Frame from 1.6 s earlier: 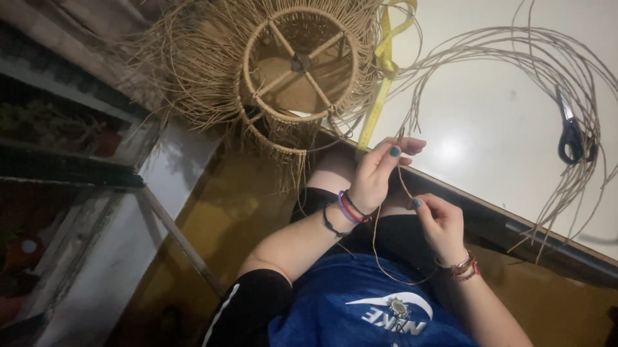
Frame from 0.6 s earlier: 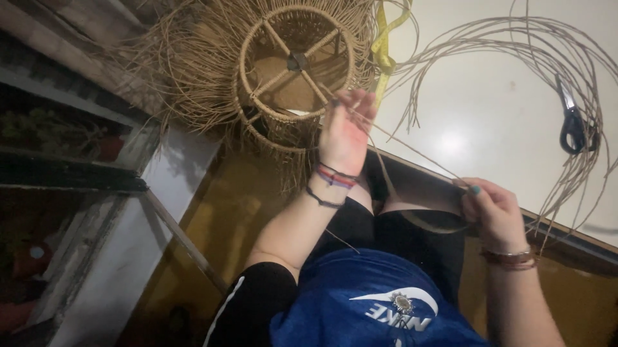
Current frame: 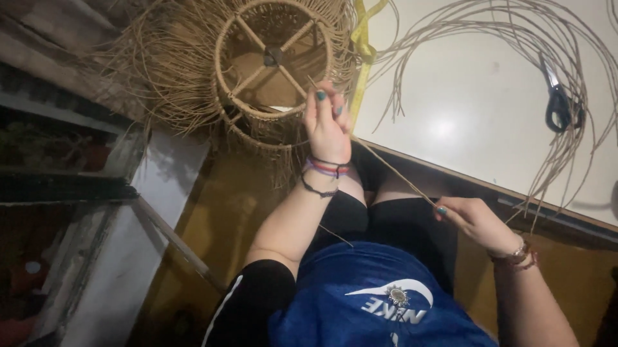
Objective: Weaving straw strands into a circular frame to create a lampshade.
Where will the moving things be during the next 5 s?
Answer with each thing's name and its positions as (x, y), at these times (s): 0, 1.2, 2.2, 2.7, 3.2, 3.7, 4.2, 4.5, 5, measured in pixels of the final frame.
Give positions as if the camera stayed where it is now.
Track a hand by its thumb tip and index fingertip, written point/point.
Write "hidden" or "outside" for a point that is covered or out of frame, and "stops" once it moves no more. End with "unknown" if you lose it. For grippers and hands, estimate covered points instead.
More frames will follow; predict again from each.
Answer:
thin tan straw strand: (401, 176) (319, 158) (338, 188) (333, 189) (320, 163) (321, 197) (316, 189) (318, 183) (308, 183)
left hand: (323, 92)/(332, 92) (311, 171)/(317, 170) (312, 155)/(317, 156) (320, 154)/(319, 155) (318, 163)/(319, 157) (315, 156)/(316, 155) (309, 170)/(315, 165) (314, 189)/(323, 185) (304, 190)/(315, 191)
right hand: (441, 212)/(439, 220) (327, 190)/(331, 199) (323, 165)/(322, 174) (321, 161)/(319, 162) (321, 163)/(320, 169) (341, 223)/(316, 211) (302, 147)/(302, 146) (300, 145)/(301, 145) (289, 162)/(303, 153)

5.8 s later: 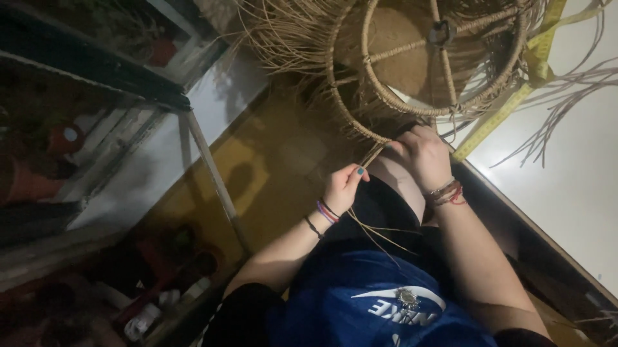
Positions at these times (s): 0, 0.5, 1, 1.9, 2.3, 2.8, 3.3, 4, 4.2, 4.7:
thin tan straw strand: (361, 173) (380, 168) (398, 158) (398, 158) (398, 158) (398, 158) hidden hidden hidden hidden
thin tan straw strand: hidden hidden hidden outside outside outside outside outside outside (567, 250)
left hand: (360, 169)/(368, 180) (395, 173)/(400, 164) (596, 156)/(594, 159) (607, 190)/outside (545, 185)/(557, 188) (588, 208)/outside outside (595, 256)/outside outside outside
right hand: (389, 143)/(400, 146) (448, 181)/(447, 168) (584, 244)/(580, 238) (607, 163)/(592, 153) outside/(616, 128) outside outside outside outside/(614, 225) (546, 250)/(519, 255)

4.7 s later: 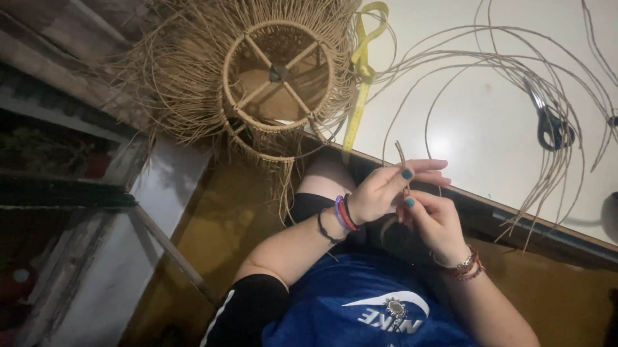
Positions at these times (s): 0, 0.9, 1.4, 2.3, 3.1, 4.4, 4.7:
thin tan straw strand: (406, 191) (387, 201) (387, 217) (334, 177) (340, 186) (330, 177) (338, 201)
left hand: (413, 167)/(449, 164) (350, 148)/(356, 131) (382, 224)/(380, 207) (303, 165)/(308, 153) (326, 171)/(323, 172) (320, 164)/(322, 162) (314, 162)/(318, 162)
right hand: (408, 198)/(396, 211) (427, 216)/(426, 217) (396, 225)/(398, 229) (327, 184)/(332, 200) (321, 165)/(333, 166) (332, 191)/(325, 179) (347, 220)/(326, 215)

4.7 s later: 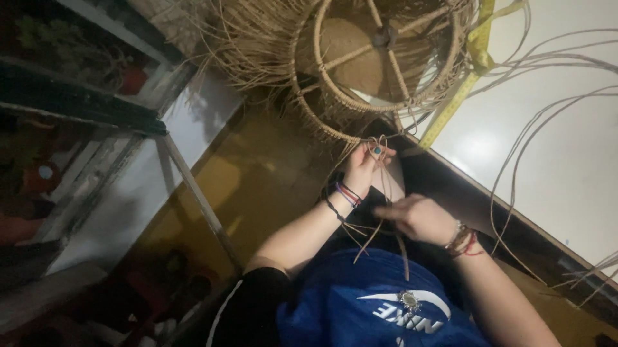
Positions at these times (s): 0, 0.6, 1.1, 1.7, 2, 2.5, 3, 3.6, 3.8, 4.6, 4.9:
thin tan straw strand: (384, 193) (367, 178) (366, 177) (359, 180) (345, 173) (347, 175) (346, 163) (346, 163) (346, 163) hidden hidden
thin tan straw strand: (584, 96) (584, 96) (584, 96) (584, 96) (584, 96) (584, 96) (584, 96) outside outside (442, 251) (415, 277)
left hand: (377, 146)/(381, 148) (365, 168)/(373, 167) (364, 172)/(374, 174) (355, 173)/(367, 178) (346, 162)/(349, 180) (348, 168)/(351, 161) (520, 203)/(528, 200) (523, 147)/(538, 147) (488, 171)/(498, 170) (451, 182)/(458, 179) (467, 161)/(471, 182)
right hand: (399, 220)/(378, 210) (370, 138)/(374, 139) (372, 140)/(365, 136) (355, 138)/(372, 143) (366, 144)/(370, 142) (388, 154)/(385, 140) (548, 229)/(542, 218) (481, 182)/(496, 154) (525, 148)/(557, 119) (539, 136)/(541, 137) (517, 176)/(518, 178)

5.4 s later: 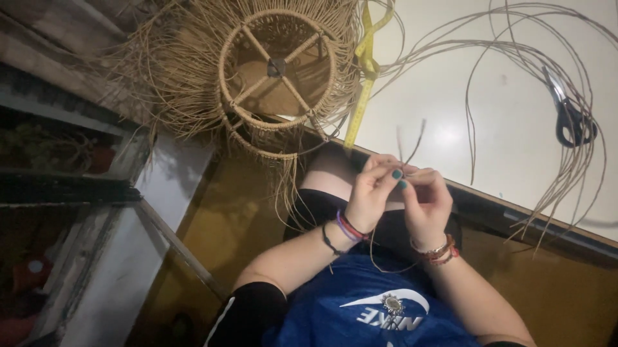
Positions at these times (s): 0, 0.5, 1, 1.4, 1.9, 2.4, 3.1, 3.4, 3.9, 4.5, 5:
thin tan straw strand: (394, 273) (389, 272) (388, 272) (387, 271) (394, 273) (394, 174) (383, 163) (369, 206) (368, 213) (328, 202) (342, 197)
left hand: (403, 173)/(411, 172) (399, 177)/(411, 177) (400, 164)/(408, 165) (410, 177)/(420, 174) (404, 177)/(413, 171) (344, 108)/(353, 102) (337, 92)/(346, 88) (317, 144)/(264, 115) (362, 214)/(368, 216) (306, 166)/(317, 157) (312, 162)/(306, 153)
right hand: (401, 182)/(404, 184) (400, 188)/(401, 184) (408, 179)/(416, 179) (405, 179)/(411, 180) (393, 188)/(397, 186) (412, 193)/(403, 186) (408, 207)/(401, 221) (405, 223)/(408, 236) (367, 203)/(381, 218) (328, 194)/(325, 197) (328, 175)/(327, 182)

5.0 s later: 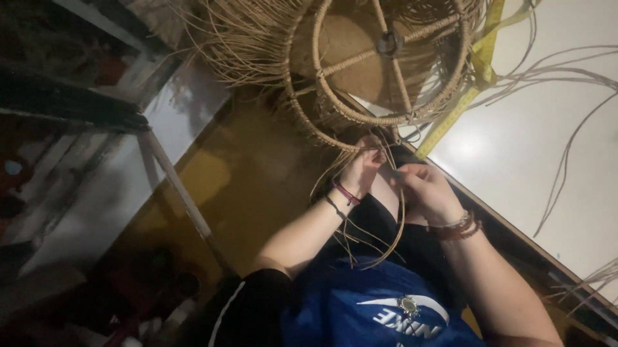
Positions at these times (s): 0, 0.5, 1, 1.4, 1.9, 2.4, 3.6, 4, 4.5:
thin tan straw strand: (402, 202) (408, 198) (397, 197) (397, 200) (370, 200) (391, 160) (364, 178) (365, 178) (365, 185)
left hand: (375, 153)/(371, 140) (378, 148)/(383, 136) (374, 146)/(390, 156) (382, 154)/(392, 154) (384, 152)/(383, 148) (381, 156)/(382, 152) (372, 159)/(377, 159) (365, 170)/(375, 174) (361, 185)/(375, 186)
right hand: (398, 177)/(394, 183) (401, 179)/(399, 185) (393, 163)/(397, 161) (390, 161)/(398, 157) (400, 183)/(390, 169) (392, 162)/(391, 162) (417, 167)/(403, 145) (383, 149)/(381, 139) (377, 141)/(387, 149)

